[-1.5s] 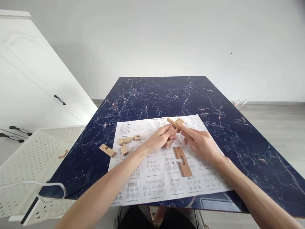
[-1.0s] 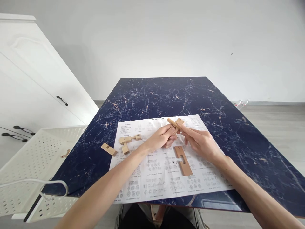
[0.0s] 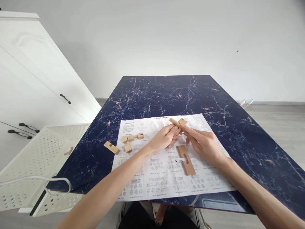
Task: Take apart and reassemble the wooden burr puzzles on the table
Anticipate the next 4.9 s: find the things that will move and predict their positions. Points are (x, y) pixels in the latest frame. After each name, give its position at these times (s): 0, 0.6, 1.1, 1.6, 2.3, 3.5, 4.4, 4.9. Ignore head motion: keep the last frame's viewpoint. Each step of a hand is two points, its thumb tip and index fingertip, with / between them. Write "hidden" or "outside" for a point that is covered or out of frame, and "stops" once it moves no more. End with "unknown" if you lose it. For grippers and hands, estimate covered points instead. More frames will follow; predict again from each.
flat wooden cross puzzle assembly: (179, 125) (179, 125) (179, 124) (173, 115) (176, 116) stops
flat slotted wooden puzzle piece: (186, 160) (186, 160) (186, 160) (186, 160) (186, 154) (193, 162) (200, 130) (196, 129)
left hand: (181, 128)/(183, 133) (181, 127)/(180, 134) (181, 125)/(179, 133) (176, 119)/(176, 126) (176, 123)/(174, 130) stops
right hand: (190, 135)/(180, 122) (188, 135)/(178, 123) (190, 132)/(179, 123) (187, 127)/(190, 127) (182, 151)/(179, 147) (182, 154)/(182, 150) (198, 116)/(193, 119) (195, 119)/(190, 118)

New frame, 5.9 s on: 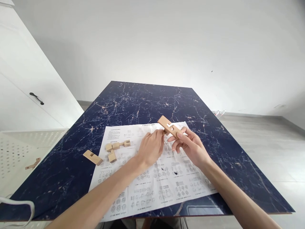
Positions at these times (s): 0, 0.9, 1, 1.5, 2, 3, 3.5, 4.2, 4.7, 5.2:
flat wooden cross puzzle assembly: (166, 131) (166, 133) (165, 133) (167, 131) (169, 130) (169, 133) (169, 134) (169, 135) (173, 132) (175, 133)
flat slotted wooden puzzle piece: (171, 128) (168, 129) (167, 129) (167, 130) (167, 130) (170, 132) (169, 132) (170, 134) (173, 130) (176, 139)
left hand: (161, 138)/(165, 138) (159, 137)/(162, 138) (158, 138)/(162, 139) (157, 141)/(162, 142) (158, 139)/(163, 141) (162, 139)/(165, 143) (163, 139)/(165, 144) (163, 142)/(165, 145) (169, 138)/(168, 136) (172, 142)/(173, 133)
right hand: (178, 132)/(181, 138) (173, 132)/(179, 140) (172, 133)/(178, 140) (171, 134)/(172, 141) (171, 135)/(169, 143) (174, 134)/(167, 126) (173, 134)/(166, 127) (174, 137)/(168, 126) (178, 133)/(170, 126) (178, 134)/(174, 134)

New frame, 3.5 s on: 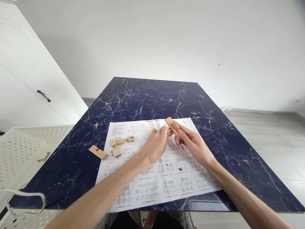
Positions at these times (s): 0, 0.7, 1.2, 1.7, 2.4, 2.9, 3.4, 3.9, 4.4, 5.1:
flat wooden cross puzzle assembly: (173, 129) (173, 131) (177, 128) (179, 129) (184, 129) (182, 129) (183, 130) (182, 130) (181, 131) (178, 130)
flat slotted wooden puzzle piece: (173, 128) (174, 129) (177, 126) (180, 135) (183, 136) (178, 133) (181, 135) stops
left hand: (166, 135)/(169, 139) (167, 137)/(169, 141) (173, 133)/(171, 131) (176, 138)/(177, 128) (182, 145)/(184, 122) (188, 146)/(184, 126) (182, 136)/(179, 120) (179, 133)/(180, 123) (193, 152)/(181, 124) (190, 147)/(182, 126)
right hand: (178, 130)/(170, 122) (178, 133)/(172, 122) (182, 129)/(174, 122) (182, 130)/(178, 130) (190, 122)/(179, 125) (188, 124)/(178, 126) (190, 124)/(181, 129) (189, 125)/(181, 127) (190, 126)/(179, 127) (185, 129)/(178, 125)

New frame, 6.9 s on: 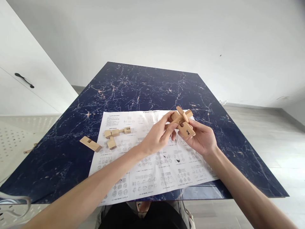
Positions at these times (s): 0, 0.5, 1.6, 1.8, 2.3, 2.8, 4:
flat wooden cross puzzle assembly: (182, 118) (176, 120) (190, 106) (199, 106) (204, 109) stops
flat slotted wooden puzzle piece: (183, 126) (176, 125) (191, 108) (200, 108) (204, 110) stops
left hand: (179, 124)/(181, 114) (189, 138)/(179, 114) (173, 115)/(166, 111) (173, 117)/(169, 116) (171, 116)/(169, 118) (170, 124)/(171, 124) (131, 141)/(122, 122)
right hand: (186, 121)/(184, 118) (180, 123)/(174, 120) (194, 111)/(196, 113) (201, 110)/(204, 108) (203, 110)/(204, 109) (176, 119)/(178, 125) (170, 129)/(174, 132)

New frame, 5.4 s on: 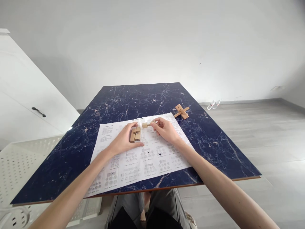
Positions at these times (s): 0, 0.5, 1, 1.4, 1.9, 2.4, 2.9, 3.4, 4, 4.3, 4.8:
notched wooden block marked 3: (149, 124) (149, 124) (150, 124) (148, 126) (146, 128) (146, 136) (144, 137) (145, 139) (143, 143) stops
notched wooden block marked 1: (132, 134) (126, 128) (116, 127) (111, 127) (123, 123) (130, 131) (128, 131) (128, 132) (127, 132) (126, 133) (125, 131)
left hand: (145, 143)/(139, 123) (133, 138)/(130, 124) (115, 116)/(123, 130) (108, 115)/(120, 129) (128, 124)/(129, 133) (133, 132)/(140, 129) (133, 134)/(141, 127) (134, 134)/(142, 132) (131, 133)/(140, 136) (127, 132)/(140, 137) (127, 132)/(138, 141)
right hand: (150, 122)/(152, 125) (149, 121)/(151, 124) (149, 121)/(151, 124) (147, 123)/(150, 127) (145, 125)/(149, 130) (141, 133)/(142, 137) (139, 135)/(143, 137) (139, 136)/(143, 140) (136, 144)/(145, 149) (135, 148)/(144, 151) (134, 145)/(140, 150)

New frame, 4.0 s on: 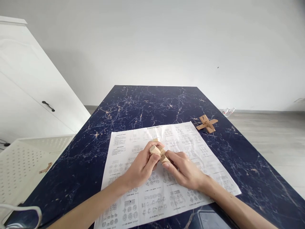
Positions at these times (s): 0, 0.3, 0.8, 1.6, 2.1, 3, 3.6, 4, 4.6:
notched wooden block marked 3: (164, 158) (162, 160) (161, 158) (162, 156) (163, 152) (149, 134) (159, 142) (163, 148) (164, 149)
notched wooden block marked 1: (155, 149) (155, 151) (155, 149) (154, 147) (164, 159) (149, 138) (160, 151) (162, 158) (164, 160)
notched light wooden block: (157, 147) (157, 147) (157, 147) (157, 147) (157, 147) (157, 147) (169, 151) (169, 153) (170, 154)
left hand: (160, 151)/(165, 152) (156, 149)/(164, 153) (157, 151)/(163, 159) (163, 149)/(167, 160) (170, 172)/(166, 141) (156, 141)/(152, 129) (168, 161)/(161, 136) (170, 168)/(166, 142) (173, 170)/(167, 142)
right hand: (161, 163)/(171, 169) (160, 167)/(170, 171) (160, 165)/(165, 170) (161, 161)/(163, 174) (170, 150)/(180, 169) (160, 161)/(156, 151) (172, 153)/(167, 142) (170, 156)/(166, 143) (171, 154)/(164, 145)

